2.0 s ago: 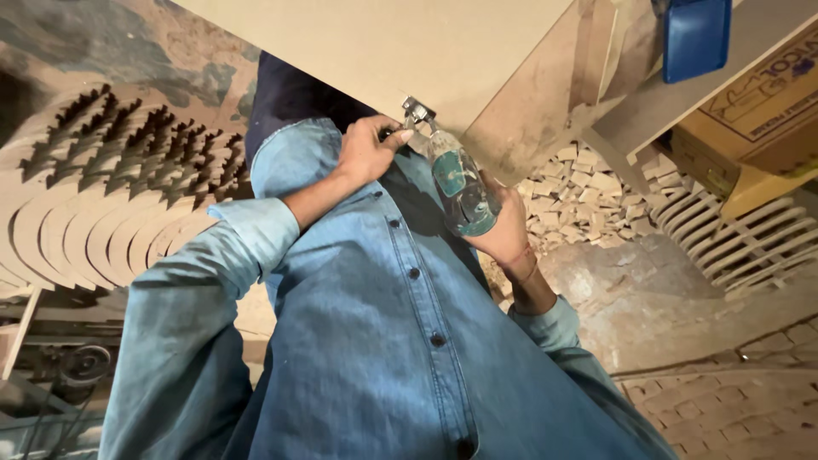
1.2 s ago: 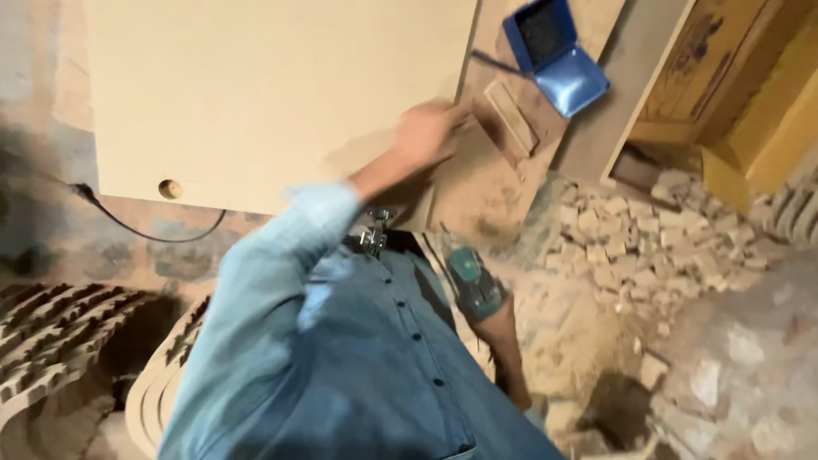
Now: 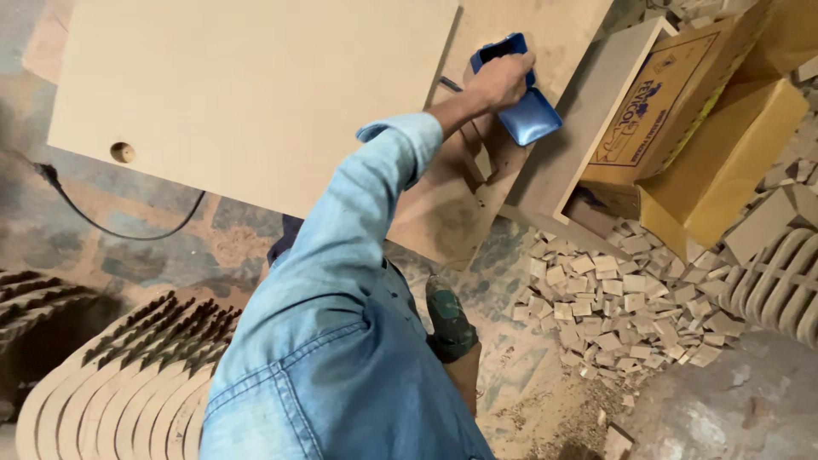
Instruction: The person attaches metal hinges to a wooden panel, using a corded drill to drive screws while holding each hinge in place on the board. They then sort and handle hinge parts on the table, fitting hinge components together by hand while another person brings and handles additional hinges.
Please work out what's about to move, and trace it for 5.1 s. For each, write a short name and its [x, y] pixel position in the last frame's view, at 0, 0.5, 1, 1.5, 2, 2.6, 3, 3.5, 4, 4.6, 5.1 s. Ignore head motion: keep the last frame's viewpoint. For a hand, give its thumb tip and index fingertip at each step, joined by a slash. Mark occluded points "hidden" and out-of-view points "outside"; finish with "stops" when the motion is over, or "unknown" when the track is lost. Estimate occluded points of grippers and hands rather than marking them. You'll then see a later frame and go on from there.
teal corded drill: [447, 319] [420, 294] [382, 278] [381, 282] [354, 268] [339, 255] [328, 254] [324, 247] [313, 229] [304, 213] [254, 186]
small black screw: hidden hidden [342, 216] [345, 221] [327, 213] [313, 210] hidden hidden hidden hidden hidden
left hand: [533, 77]/[534, 63] [380, 190]/[375, 197] [334, 200]/[340, 211] [343, 209]/[344, 221] [321, 210]/[332, 215] [309, 209]/[319, 210] [300, 210]/[310, 211] [300, 212]/[311, 218] [296, 200]/[306, 201] [291, 197]/[300, 200] [267, 212]/[264, 190]
right hand: [432, 332]/[445, 321] [400, 316]/[413, 305] [366, 303]/[375, 296] [367, 305]/[379, 290] [345, 294]/[355, 279] [334, 285]/[353, 262] [322, 281]/[333, 265] [313, 275]/[325, 257] [300, 256]/[312, 247] [299, 240]/[304, 229] [293, 242]/[292, 211]

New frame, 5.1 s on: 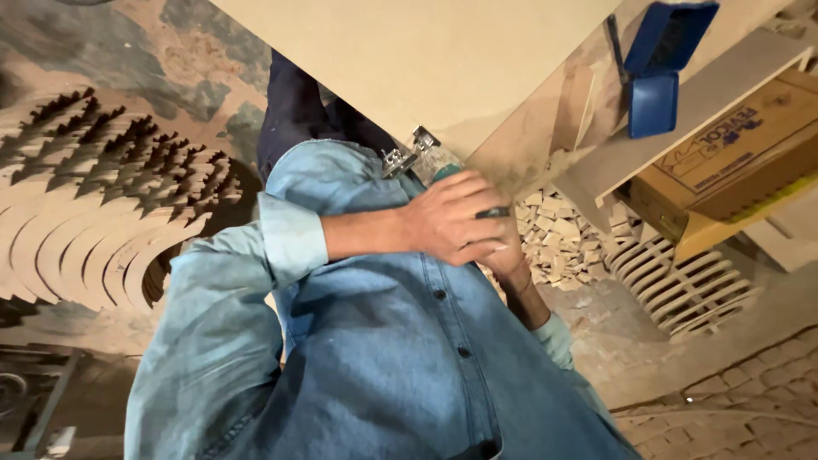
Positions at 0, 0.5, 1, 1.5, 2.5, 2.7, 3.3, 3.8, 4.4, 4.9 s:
teal corded drill: [447, 175] [441, 164] [444, 164] [508, 184] [515, 143] [511, 143] [510, 157] stops
left hand: [496, 248]/[502, 225] [481, 220]/[495, 206] [491, 234]/[509, 214] [443, 199]/[456, 170] [426, 182]/[430, 165] [414, 153]/[426, 135] [419, 121]/[446, 65] [380, 146]/[388, 130] [342, 161]/[340, 152] [400, 177]/[408, 161]
right hand: [454, 238]/[461, 203] [447, 222]/[452, 189] [450, 213]/[452, 192] [501, 222]/[512, 216] [514, 176]/[545, 157] [505, 174]/[539, 157] [511, 180]/[545, 165] [672, 59]/[702, 39] [689, 46]/[693, 42] [705, 65]/[713, 58]

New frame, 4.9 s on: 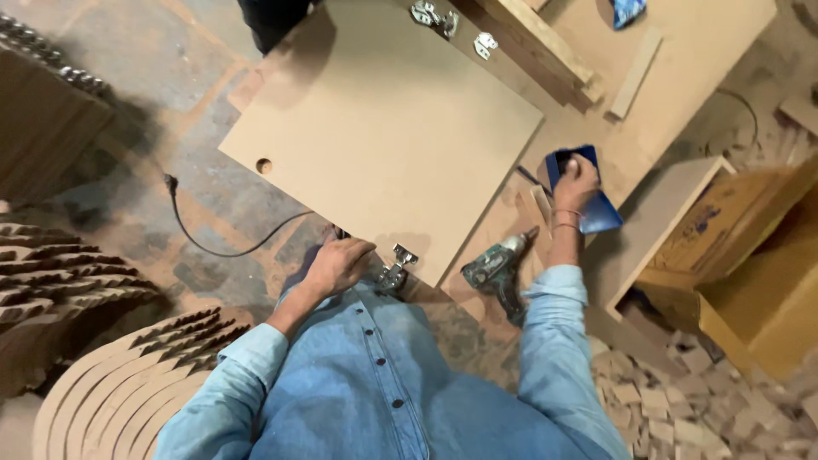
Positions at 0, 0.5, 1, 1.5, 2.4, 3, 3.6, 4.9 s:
metal cabinet hinge: [433, 17] [433, 17] [433, 17] [415, 26] [326, 193] [328, 193] [335, 191] [339, 188]
left hand: [366, 260]/[371, 249] [365, 192]/[370, 188] [412, 8]/outside outside/[391, 16] [317, 202]/[318, 204] [325, 204]/[324, 206] [327, 200]/[325, 204] [328, 197]/[327, 202]
right hand: [574, 154]/[576, 149] [423, 180]/[426, 179] [407, 165]/[409, 164] [411, 169]/[412, 165] [510, 236]/[512, 235] [515, 225]/[516, 226] [510, 215]/[513, 212] [506, 238]/[508, 244]

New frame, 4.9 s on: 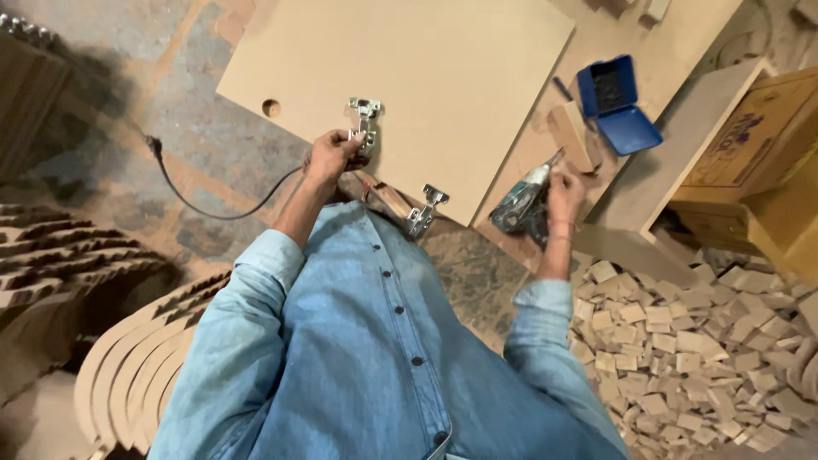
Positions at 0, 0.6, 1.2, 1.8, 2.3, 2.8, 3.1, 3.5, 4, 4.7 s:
teal corded drill: [521, 203] [521, 206] [519, 252] [374, 221] [315, 174] [303, 166] [305, 163] [323, 174] [330, 174] [284, 116]
metal cabinet hinge: [364, 124] [337, 171] [281, 137] [266, 115] [259, 108] [260, 104] [259, 102] [259, 99] [255, 95] [250, 91]
small black screw: [561, 149] [563, 157] [578, 199] [395, 104] [279, 91] [266, 97] [269, 100] [285, 115] [291, 120] hidden
left hand: [362, 133]/[359, 139] [334, 189]/[335, 173] [277, 141]/[276, 150] [260, 117]/[257, 127] [251, 112]/[250, 121] [252, 109]/[250, 118] [251, 108]/[250, 117] [250, 107]/[250, 115] [247, 104]/[247, 111] [242, 100]/[244, 106]
right hand: [555, 162]/[554, 170] [522, 234]/[545, 200] [502, 258]/[536, 244] [355, 228]/[392, 213] [292, 184]/[295, 179] [285, 185]/[299, 160] [285, 183]/[309, 158] [303, 202]/[327, 174] [313, 202]/[333, 182] [266, 130]/[282, 122]

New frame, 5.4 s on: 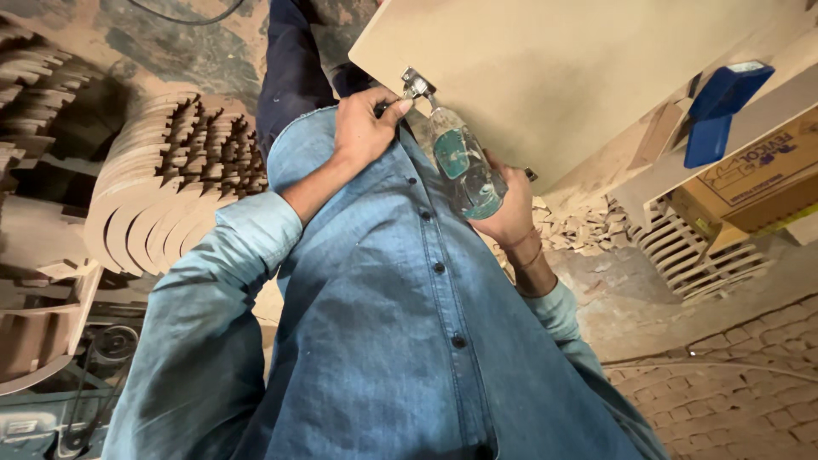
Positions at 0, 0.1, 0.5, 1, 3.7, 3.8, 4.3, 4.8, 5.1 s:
teal corded drill: [463, 162] [462, 161] [457, 162] [456, 182] [568, 222] [572, 222] [577, 213] [568, 210] [552, 231]
left hand: [409, 104]/[400, 102] [409, 104]/[400, 100] [408, 104]/[400, 101] [365, 37]/[361, 39] unknown
right hand: [457, 195]/[479, 152] [457, 193]/[478, 150] [452, 188]/[473, 162] [471, 212]/[483, 172] [552, 234]/[564, 225] [556, 233]/[567, 224] [559, 226]/[564, 223] [542, 222]/[550, 217] [523, 240]/[529, 237]

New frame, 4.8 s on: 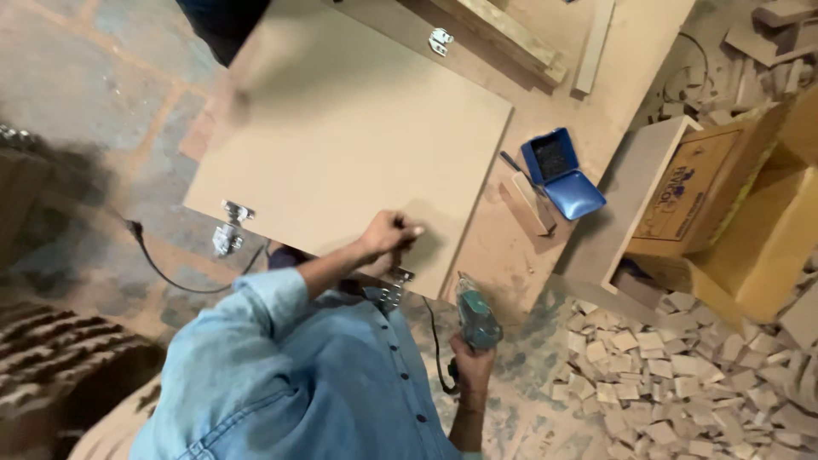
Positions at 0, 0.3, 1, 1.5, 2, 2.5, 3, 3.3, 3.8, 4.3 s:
teal corded drill: [477, 316] [404, 315] [283, 272] [284, 278] [239, 265] [235, 282] [221, 261] [214, 254] [206, 244] [165, 201]
small black screw: hidden [379, 242] [280, 210] [276, 220] hidden hidden hidden hidden hidden hidden
left hand: [423, 228]/[414, 235] [376, 237]/[372, 243] [283, 197]/[274, 207] [272, 213]/[281, 221] [248, 215]/[257, 220] [242, 239]/[252, 241] [235, 231]/[244, 232] [235, 231]/[245, 230] [232, 231]/[243, 232] [127, 219]/[138, 198]
right hand: [453, 337]/[463, 330] [375, 333]/[380, 327] [259, 294]/[270, 287] [261, 299]/[282, 286] [224, 284]/[244, 265] [223, 301]/[240, 284] [204, 287]/[217, 270] [197, 278]/[211, 263] [188, 267]/[205, 249] [179, 257]/[196, 237]

